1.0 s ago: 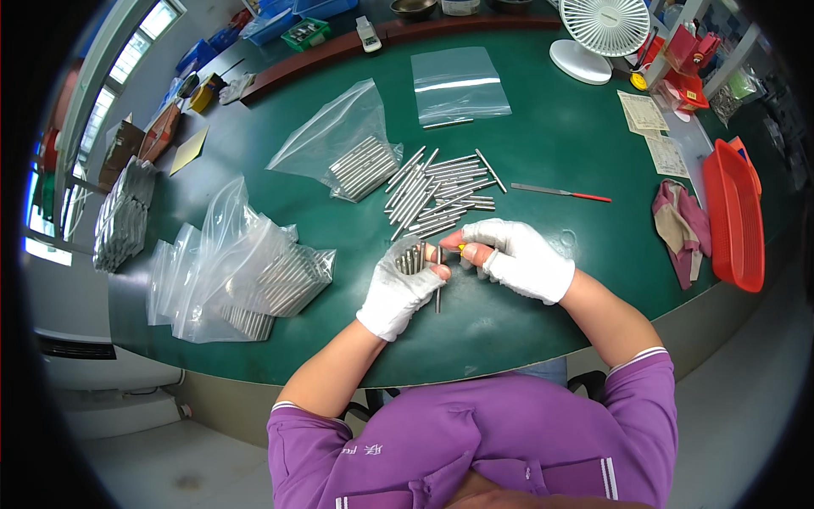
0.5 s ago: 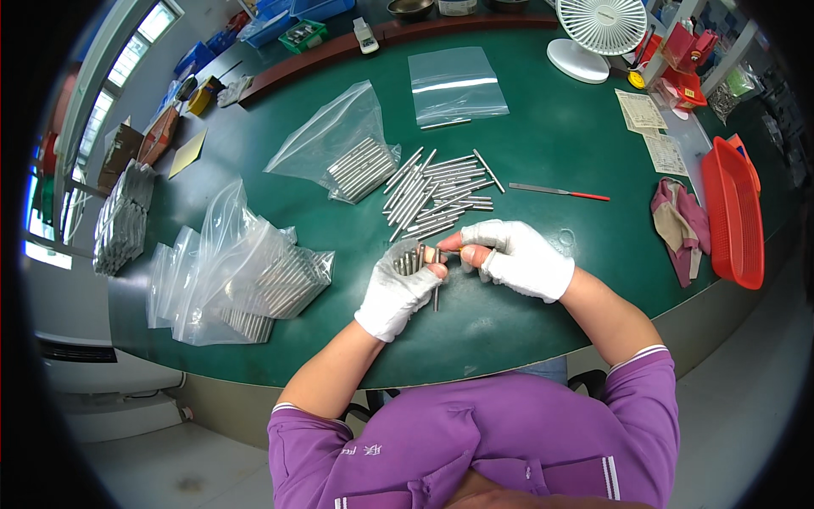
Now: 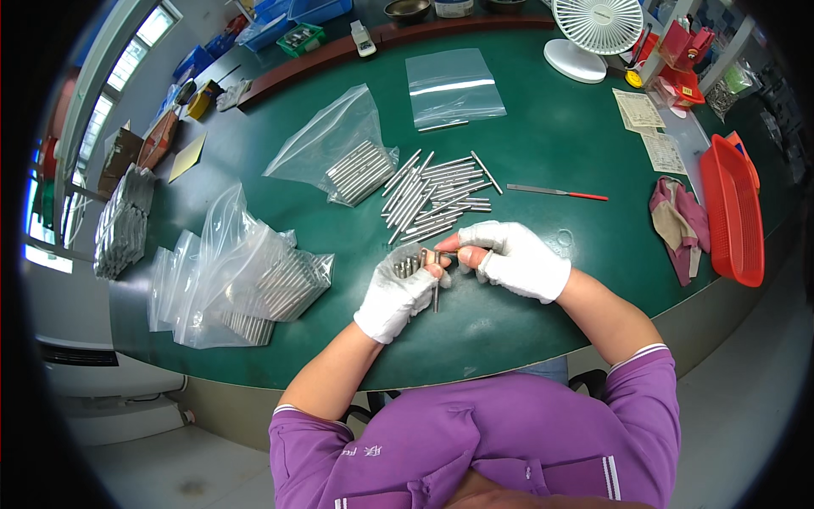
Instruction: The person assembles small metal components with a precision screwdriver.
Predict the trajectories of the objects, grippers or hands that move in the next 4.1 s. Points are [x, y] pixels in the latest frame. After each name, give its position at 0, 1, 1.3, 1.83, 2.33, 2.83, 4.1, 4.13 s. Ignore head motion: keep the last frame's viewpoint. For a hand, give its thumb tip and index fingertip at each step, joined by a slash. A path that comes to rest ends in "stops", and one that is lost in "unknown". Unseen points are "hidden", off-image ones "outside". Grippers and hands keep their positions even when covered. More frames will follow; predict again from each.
yellow-handled precision screwdriver: [457, 253] [457, 254] [457, 254] [456, 255] [542, 167] [532, 189] [472, 268] [472, 267]
single steel rod: [436, 280] [432, 280] [433, 280] [436, 281] [434, 274] [424, 260] stops
handful of steel rods: [407, 267] [405, 265] [404, 265] [408, 267] [403, 263] [389, 259] stops
left hand: [440, 264]/[438, 259] [443, 269]/[432, 262] [444, 269]/[432, 262] [442, 263]/[439, 260] [432, 253]/[442, 256] [407, 237]/[419, 239] [404, 240]/[403, 236] [403, 239]/[402, 236]
right hand: [462, 257]/[443, 249] [463, 258]/[445, 246] [463, 258]/[445, 248] [461, 257]/[443, 247] [521, 173]/[528, 149] [507, 197]/[516, 186] [462, 278]/[456, 265] [462, 277]/[457, 265]

